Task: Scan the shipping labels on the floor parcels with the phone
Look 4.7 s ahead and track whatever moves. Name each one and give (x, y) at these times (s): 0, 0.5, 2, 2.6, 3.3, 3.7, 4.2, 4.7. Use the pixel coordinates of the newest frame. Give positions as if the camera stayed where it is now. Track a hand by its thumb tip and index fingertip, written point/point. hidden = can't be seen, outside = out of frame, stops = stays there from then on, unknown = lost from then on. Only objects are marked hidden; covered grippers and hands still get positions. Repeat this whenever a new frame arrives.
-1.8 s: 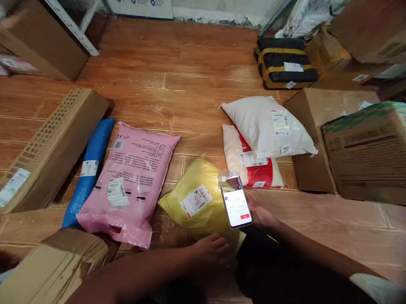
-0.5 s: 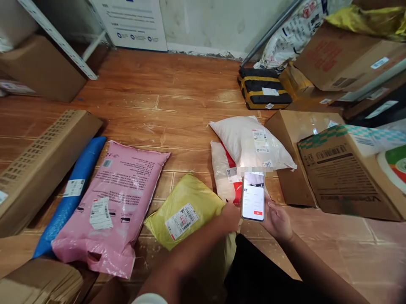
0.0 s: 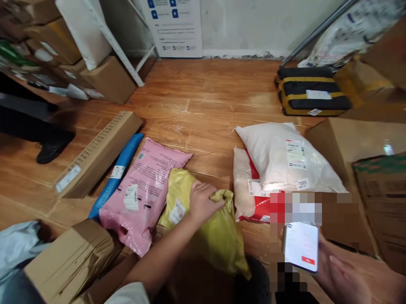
smartphone: (302, 238) (237, 246) (168, 235) (172, 234) (174, 243) (175, 243) (175, 239) (171, 241)
yellow plastic parcel: (204, 221) (211, 195) stops
left hand: (222, 201)/(217, 201) (181, 199)/(176, 205) (139, 269)/(133, 277) (141, 271)/(137, 277) (142, 273)/(138, 280) (142, 273)/(138, 280) (146, 272)/(143, 278) (156, 271)/(170, 241)
right hand: (318, 245)/(302, 235) (252, 259)/(235, 232) (162, 264)/(178, 221) (167, 265)/(179, 222) (171, 269)/(176, 233) (172, 268)/(178, 231) (172, 257)/(179, 225) (163, 267)/(175, 229)

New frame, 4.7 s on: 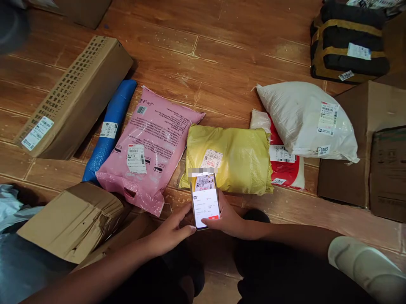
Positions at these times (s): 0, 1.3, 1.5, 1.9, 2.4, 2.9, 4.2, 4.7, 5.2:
smartphone: (206, 200) (207, 198) (207, 197) (208, 194) (208, 195) (208, 195) (204, 203) (100, 221) (109, 196)
left hand: (195, 228)/(201, 200) (193, 227)/(202, 197) (194, 225)/(203, 196) (194, 223)/(205, 193) (194, 224)/(204, 194) (193, 226)/(202, 196) (161, 226)/(169, 209) (147, 207)/(151, 194) (119, 200)/(133, 197)
right hand: (202, 224)/(206, 189) (203, 225)/(208, 190) (204, 225)/(209, 188) (204, 222)/(211, 185) (210, 220)/(210, 185) (211, 219)/(211, 183) (209, 223)/(201, 190) (102, 237)/(107, 206) (99, 194)/(104, 187)

